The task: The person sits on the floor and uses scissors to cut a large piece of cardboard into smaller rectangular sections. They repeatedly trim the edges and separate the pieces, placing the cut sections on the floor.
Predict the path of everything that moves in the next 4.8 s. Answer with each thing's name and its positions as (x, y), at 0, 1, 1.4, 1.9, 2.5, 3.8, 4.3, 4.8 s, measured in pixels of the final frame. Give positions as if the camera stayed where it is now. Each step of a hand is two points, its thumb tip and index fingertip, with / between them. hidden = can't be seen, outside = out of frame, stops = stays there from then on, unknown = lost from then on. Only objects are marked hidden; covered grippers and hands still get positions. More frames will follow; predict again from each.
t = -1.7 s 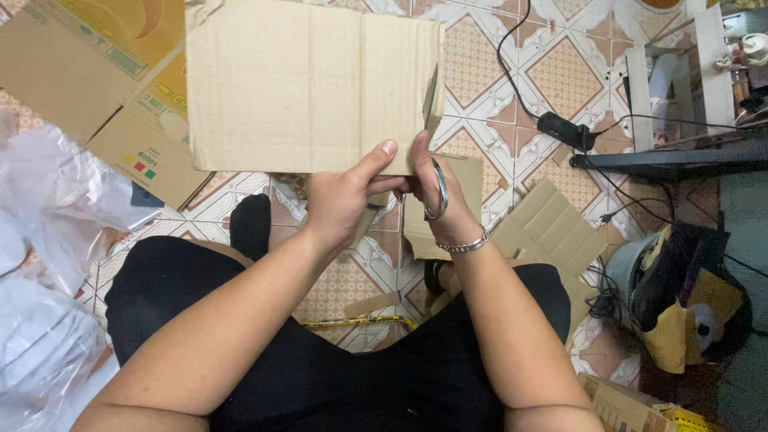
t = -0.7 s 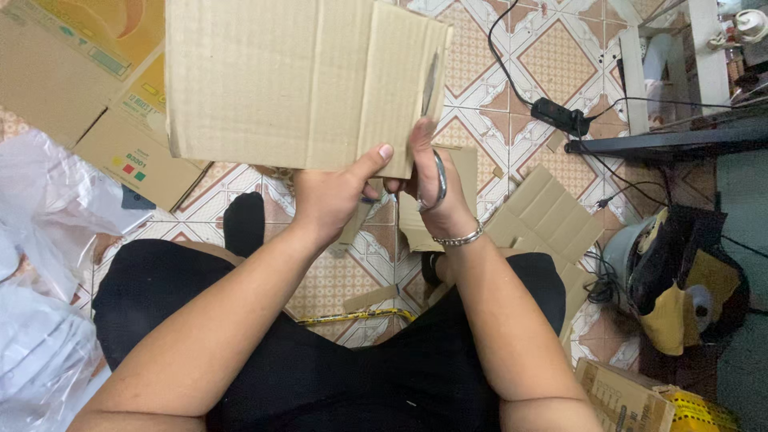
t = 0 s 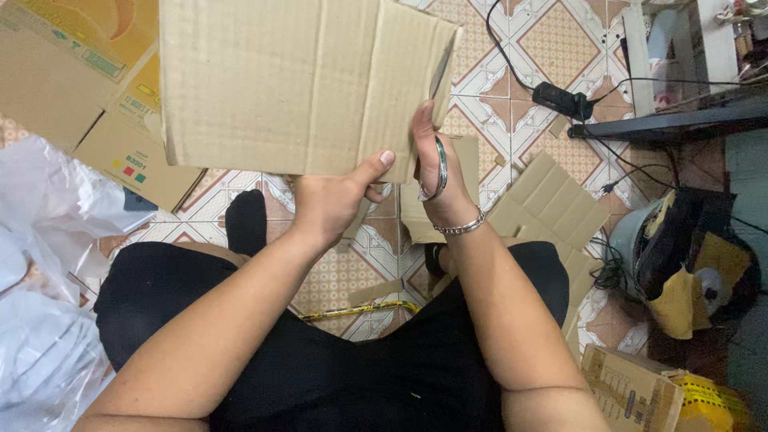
plain brown cardboard sheet: (300, 84) (311, 94) (311, 93) (308, 103) (304, 129) (267, 73) (269, 73) (301, 90)
metal scissors: (434, 120) (437, 119) (447, 108) (430, 114) (411, 144) (381, 150) (378, 148) (382, 157)
left hand: (389, 156)/(384, 154) (390, 165)/(382, 156) (392, 170)/(382, 156) (382, 173)/(374, 159) (361, 171)/(358, 168) (331, 115)/(337, 113) (332, 114)/(334, 112) (324, 121)/(332, 120)
right hand: (426, 100)/(405, 150) (430, 101)/(387, 130) (445, 91)/(409, 133) (421, 103)/(396, 127) (392, 136)/(389, 162) (368, 160)/(370, 184) (361, 159)/(374, 196) (359, 164)/(374, 179)

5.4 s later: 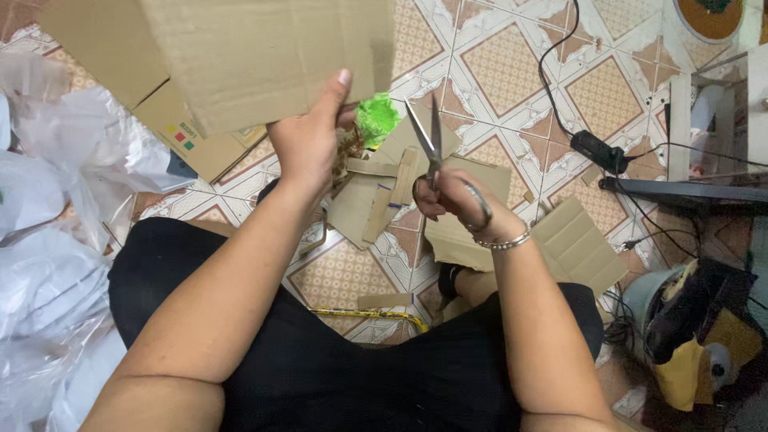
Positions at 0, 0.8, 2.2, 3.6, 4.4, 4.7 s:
plain brown cardboard sheet: (276, 46) (366, 85) (351, 77) (376, 106) (382, 119) (388, 123)
metal scissors: (436, 162) (452, 151) (427, 177) (463, 147) stops
left hand: (340, 74)/(337, 73) (409, 140)/(414, 136) (364, 114)/(368, 107) (412, 167)/(417, 160) (415, 178)/(420, 177) (416, 185)/(420, 184)
right hand: (435, 175)/(443, 200) (451, 137)/(403, 182) (402, 154)/(411, 154) (472, 141)/(424, 142) (457, 129)/(430, 170) (464, 130)/(436, 173)

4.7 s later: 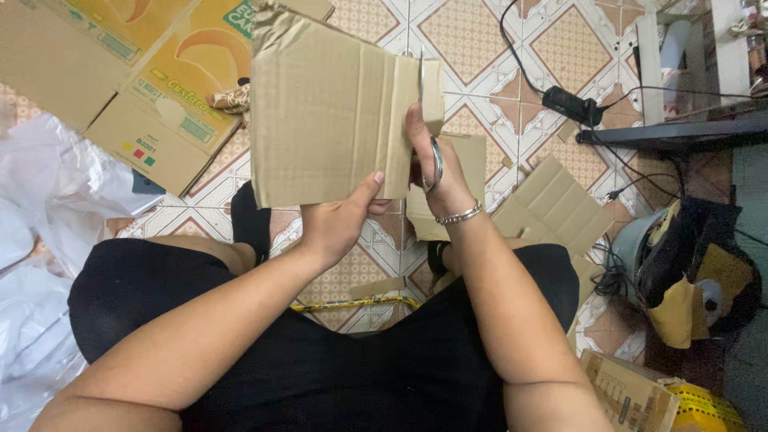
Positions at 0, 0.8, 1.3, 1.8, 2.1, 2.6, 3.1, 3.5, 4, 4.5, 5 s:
plain brown cardboard sheet: (338, 115) (339, 119) (312, 95) (319, 81) (269, 56) (296, 65) (301, 63) (298, 62) (318, 72) (321, 67) (327, 87)
metal scissors: (424, 130) (422, 123) (437, 114) (433, 115) (403, 153) (393, 149) (387, 150) (383, 153) (396, 150) (405, 137) (415, 144)
left hand: (376, 175)/(382, 173) (378, 176)/(380, 173) (359, 145)/(362, 138) (353, 128)/(352, 123) (320, 104)/(316, 93) (347, 117)/(353, 115) (339, 117)/(348, 122) (338, 119)/(344, 122) (354, 135)/(359, 129) (259, 115)/(284, 81) (311, 109)/(266, 52)
right hand: (418, 111)/(400, 159) (409, 111)/(410, 154) (436, 95)/(412, 114) (397, 131)/(408, 147) (388, 156)/(389, 179) (381, 154)/(380, 187) (363, 163)/(376, 197) (362, 162)/(373, 191) (377, 157)/(383, 199) (380, 145)/(383, 180) (411, 150)/(409, 189)

